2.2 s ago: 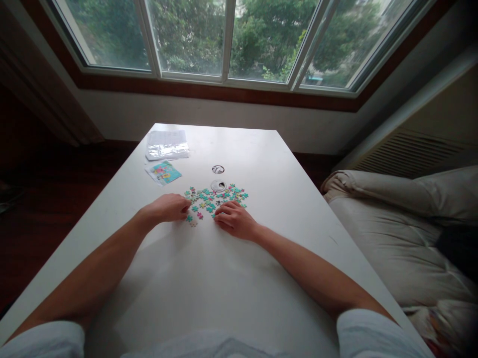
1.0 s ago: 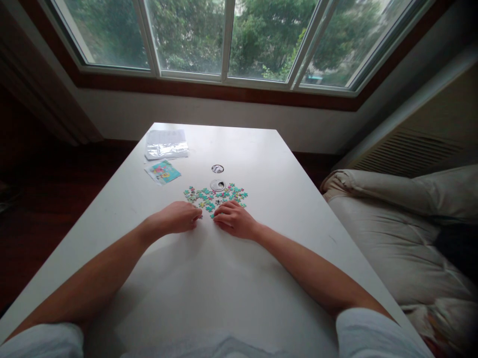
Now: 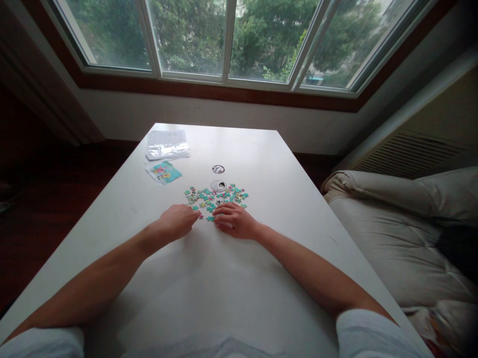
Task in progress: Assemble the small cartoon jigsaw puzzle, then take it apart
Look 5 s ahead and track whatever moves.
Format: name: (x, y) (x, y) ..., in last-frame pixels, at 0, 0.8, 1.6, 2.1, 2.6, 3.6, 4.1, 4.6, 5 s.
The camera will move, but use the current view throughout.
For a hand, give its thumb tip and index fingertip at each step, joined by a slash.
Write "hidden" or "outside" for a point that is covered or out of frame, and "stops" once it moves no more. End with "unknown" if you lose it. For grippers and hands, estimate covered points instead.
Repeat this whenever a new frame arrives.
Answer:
left hand: (187, 222)/(194, 222) (207, 209)/(210, 196) (207, 222)/(215, 200) (208, 219)/(216, 203) (207, 207)/(216, 200) (208, 219)/(217, 205) (208, 218)/(216, 205) (209, 208)/(212, 195) (209, 213)/(212, 194)
right hand: (218, 227)/(214, 226) (222, 215)/(216, 206) (224, 210)/(220, 204) (226, 208)/(221, 202) (224, 209)/(220, 202) (224, 210)/(221, 199) (229, 204)/(226, 197) (226, 206)/(223, 197) (232, 202)/(233, 189)

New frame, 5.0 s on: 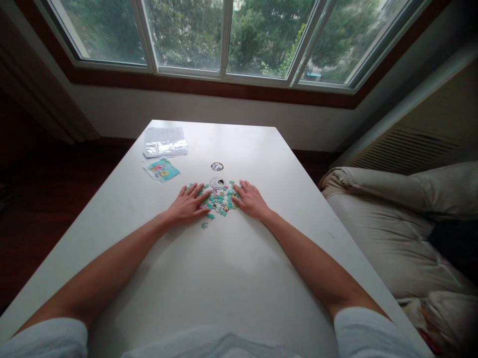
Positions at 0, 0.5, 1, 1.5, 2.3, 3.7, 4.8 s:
left hand: (209, 210)/(212, 192) (214, 216)/(212, 193) (212, 210)/(212, 189) (207, 207)/(211, 188) (215, 222)/(224, 205) (216, 212)/(222, 198) (204, 199)/(203, 182)
right hand: (232, 199)/(233, 186) (226, 204)/(228, 186) (228, 197)/(227, 183) (228, 197)/(227, 187) (229, 205)/(226, 200) (228, 199)/(224, 197) (226, 201)/(225, 186)

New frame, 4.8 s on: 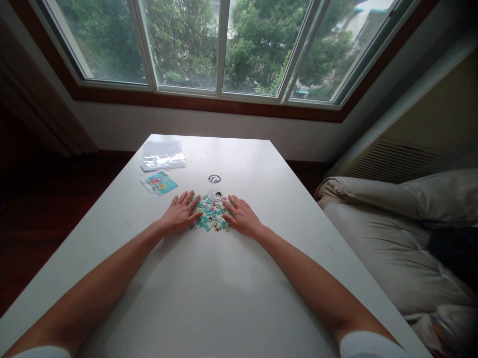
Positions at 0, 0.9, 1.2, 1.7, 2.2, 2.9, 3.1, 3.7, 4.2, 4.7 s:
left hand: (201, 214)/(201, 197) (195, 207)/(195, 206) (192, 200)/(192, 200) (181, 198)/(181, 197) (185, 197)/(186, 198) (191, 204)/(195, 193) (196, 210)/(199, 194) (203, 217)/(205, 199) (207, 222)/(208, 201) (209, 228)/(215, 210)

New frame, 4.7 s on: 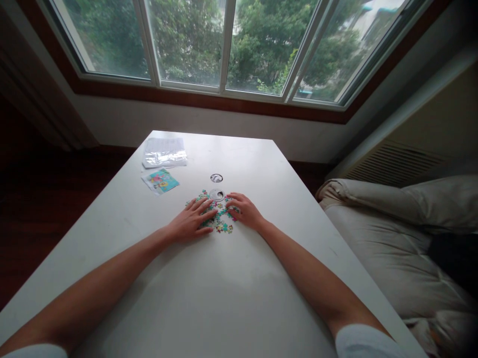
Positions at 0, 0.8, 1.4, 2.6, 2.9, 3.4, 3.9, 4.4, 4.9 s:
left hand: (212, 230)/(219, 211) (212, 224)/(217, 209) (214, 235)/(224, 218) (191, 203)/(192, 203) (193, 203)/(194, 203) (197, 208)/(199, 209) (193, 204)/(194, 206) (189, 202)/(191, 203) (188, 202)/(190, 204)
right hand: (229, 210)/(226, 209) (227, 212)/(224, 209) (228, 211)/(226, 209) (224, 228)/(224, 222) (224, 224)/(224, 219) (231, 212)/(229, 209) (232, 213)/(229, 205) (239, 202)/(236, 203) (241, 200)/(239, 202)

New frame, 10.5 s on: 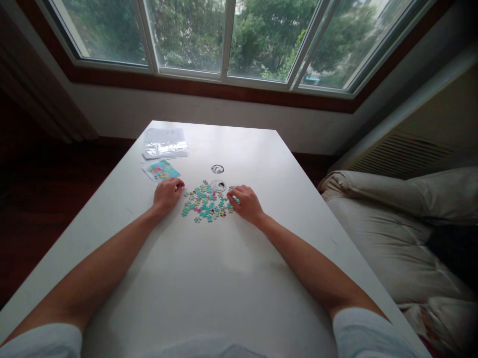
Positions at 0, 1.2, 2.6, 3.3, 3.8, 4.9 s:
left hand: (180, 187)/(184, 187) (183, 187)/(185, 188) (195, 196)/(200, 196) (199, 199)/(202, 199) (204, 204)/(209, 203) (213, 217)/(216, 207)
right hand: (229, 196)/(227, 198) (201, 237)/(200, 230) (216, 209)/(215, 210) (224, 197)/(220, 195) stops

